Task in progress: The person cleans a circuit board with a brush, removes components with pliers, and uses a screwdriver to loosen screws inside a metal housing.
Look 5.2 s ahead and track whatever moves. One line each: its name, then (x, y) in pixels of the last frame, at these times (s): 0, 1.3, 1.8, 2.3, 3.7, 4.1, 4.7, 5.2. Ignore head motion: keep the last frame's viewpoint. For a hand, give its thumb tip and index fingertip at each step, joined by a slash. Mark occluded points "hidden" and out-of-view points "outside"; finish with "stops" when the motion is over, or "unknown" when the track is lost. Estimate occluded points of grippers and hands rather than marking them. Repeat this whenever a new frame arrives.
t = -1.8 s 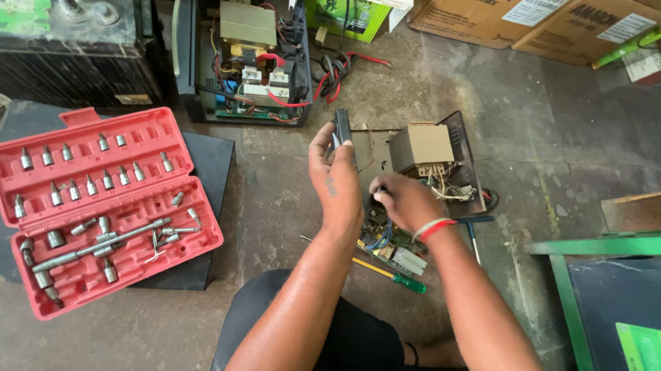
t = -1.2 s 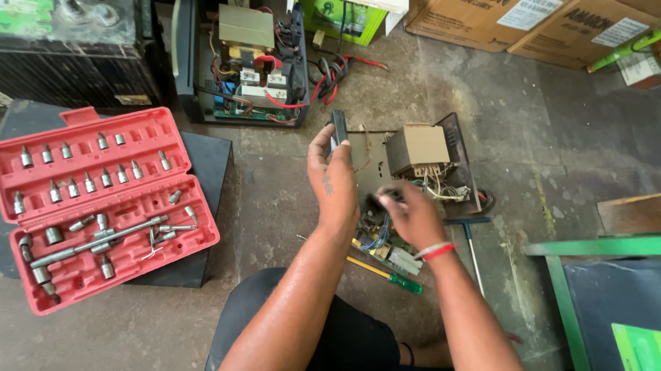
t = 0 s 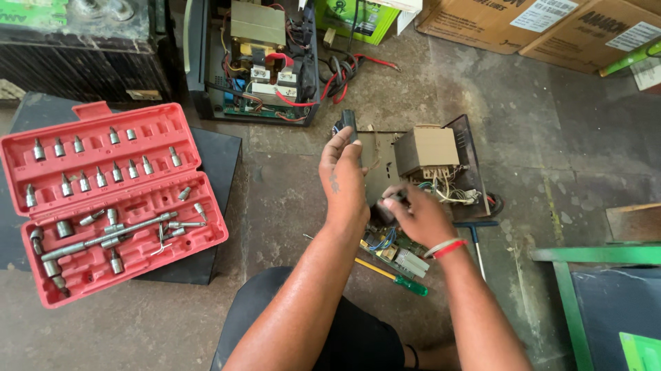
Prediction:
paint brush with dark handle: (388, 205) (383, 216) (402, 211) (392, 221) (401, 215) (383, 214) (383, 218) (400, 214)
left hand: (355, 143)/(350, 127) (354, 144)/(348, 129) (367, 142)/(367, 132) (376, 144)/(379, 135) (375, 146)/(377, 136) stops
right hand: (384, 199)/(387, 194) (376, 214)/(379, 210) (389, 210)/(400, 204) (383, 222)/(390, 213) (392, 213)/(397, 208) (377, 213)/(383, 210) (380, 218)/(384, 210) (406, 220)/(401, 210)

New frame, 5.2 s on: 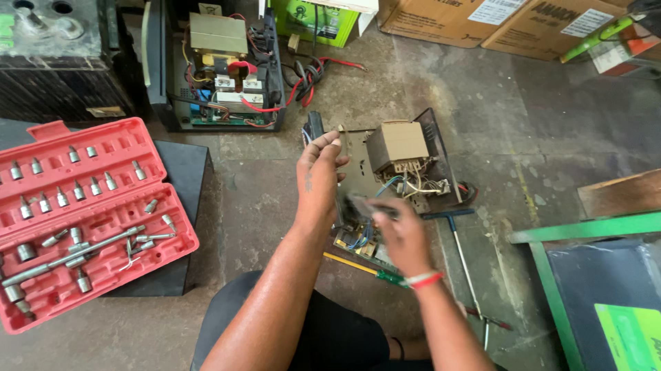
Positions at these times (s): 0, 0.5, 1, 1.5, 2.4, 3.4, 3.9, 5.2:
paint brush with dark handle: (372, 208) (392, 222) (392, 221) (395, 225) (406, 236) (418, 248) (428, 247) (362, 248)
left hand: (334, 143)/(337, 135) (338, 149)/(340, 141) (338, 151)/(339, 143) (338, 153)/(340, 144) (342, 151)/(349, 153) (347, 154)/(353, 153) stops
right hand: (378, 213)/(373, 204) (397, 223)/(394, 215) (401, 222)/(399, 214) (399, 225)/(401, 219) (410, 242)/(407, 235) (419, 256)/(414, 250) (423, 253)/(417, 246) (364, 249)/(364, 239)

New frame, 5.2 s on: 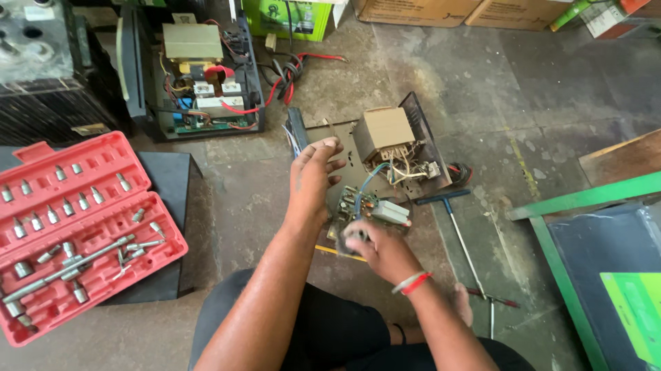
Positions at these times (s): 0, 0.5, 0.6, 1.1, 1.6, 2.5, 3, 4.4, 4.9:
paint brush with dark handle: (352, 238) (351, 226) (347, 225) (343, 229) (341, 241) (397, 249) (407, 265) (504, 199) (562, 226)
green circuit board with heat sinks: (367, 220) (367, 220) (367, 220) (367, 220) (367, 220) (367, 220) (367, 220) (378, 223) (422, 227)
left hand: (329, 145)/(337, 142) (328, 143)/(336, 141) (329, 143)/(336, 143) (329, 142)/(336, 141) (328, 141)/(336, 139) (341, 151)/(348, 151) (353, 157)/(354, 158) (381, 257)/(389, 244) (426, 224)/(417, 206)
right hand: (354, 238)/(354, 229) (346, 229)/(350, 220) (345, 230)/(349, 220) (337, 234)/(343, 227) (348, 265)/(346, 251) (409, 259)/(401, 246) (408, 270)/(398, 257) (531, 217)/(533, 206) (585, 230)/(585, 224)

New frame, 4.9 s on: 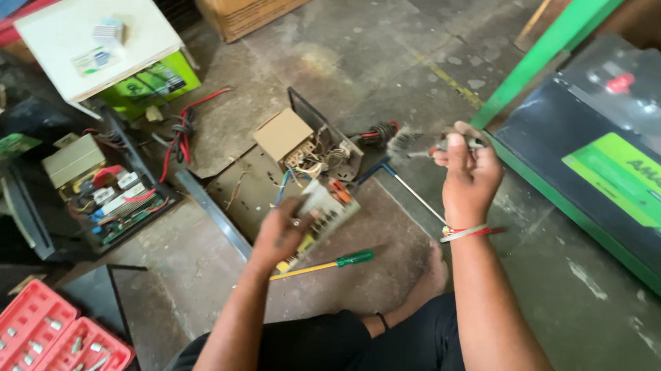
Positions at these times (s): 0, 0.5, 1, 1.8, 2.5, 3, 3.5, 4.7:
paint brush with dark handle: (434, 147) (342, 178) (355, 157) (319, 196) (359, 242) (325, 253) (394, 201) (392, 193)
green circuit board with heat sinks: (315, 220) (299, 216) (299, 216) (292, 217) (296, 215) (296, 215) (307, 234) (307, 241)
left hand: (318, 215)/(310, 199) (278, 183)/(289, 192) (273, 182)/(286, 190) (270, 187)/(283, 192) (271, 187)/(283, 193) (272, 186)/(284, 193) (310, 234)/(309, 220) (328, 268)/(320, 244)
right hand: (454, 140)/(456, 132) (380, 175)/(368, 167) (394, 164)/(383, 171) (351, 203)/(347, 205) (354, 240)/(368, 243) (338, 250)/(349, 253) (407, 201)/(424, 216) (403, 197)/(397, 193)

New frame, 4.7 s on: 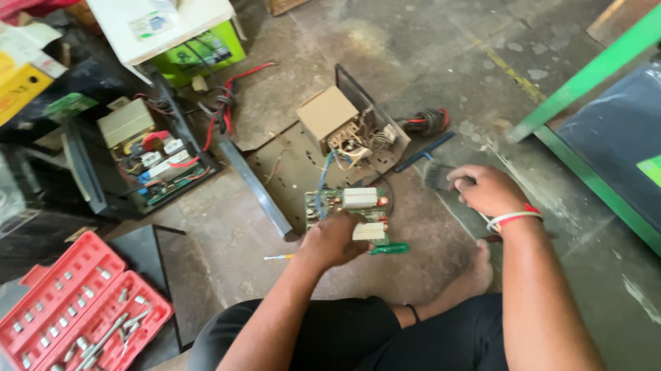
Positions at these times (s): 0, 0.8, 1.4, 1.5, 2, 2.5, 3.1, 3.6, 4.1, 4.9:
paint brush with dark handle: (446, 178) (425, 232) (423, 254) (423, 254) (423, 254) (423, 254) (414, 218) (417, 215) (419, 189) (284, 219)
left hand: (371, 247)/(364, 222) (380, 310)/(376, 299) outside outside outside (199, 299)/(229, 279) (272, 179)/(239, 157) (254, 172)/(217, 158) (261, 176)/(225, 162) (264, 181)/(224, 163)
right hand: (458, 184)/(451, 180) (408, 229)/(417, 228) (406, 223)/(405, 200) (398, 245)/(393, 215) (404, 257)/(400, 227) (398, 229)/(397, 209) (409, 223)/(416, 223) (405, 227)/(420, 227) (427, 185)/(430, 183) (295, 232)/(285, 213)

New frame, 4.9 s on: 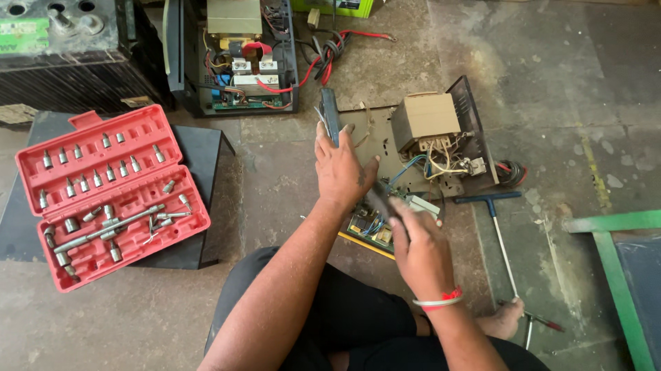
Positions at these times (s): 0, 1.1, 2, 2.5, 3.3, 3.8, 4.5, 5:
paint brush with dark handle: (386, 207) (425, 207) (498, 230) (505, 228) (497, 230) (472, 253) (473, 269) (473, 269)
green circuit board with heat sinks: (393, 221) (393, 221) (393, 221) (393, 221) (404, 225) (421, 225) (442, 225) (467, 208)
left hand: (374, 161)/(348, 125) (373, 172)/(363, 141) (376, 190)/(382, 170) (397, 180)/(397, 161) (401, 221)/(380, 214) (425, 224)/(411, 211) (416, 184)/(404, 165) (395, 182)/(398, 180)
right hand: (394, 225)/(394, 203) (439, 215)/(441, 205) (513, 236)/(508, 231) (515, 227)/(520, 221) (509, 227)/(517, 224) (478, 252)/(493, 238) (475, 256)/(470, 227) (510, 231)/(501, 205)

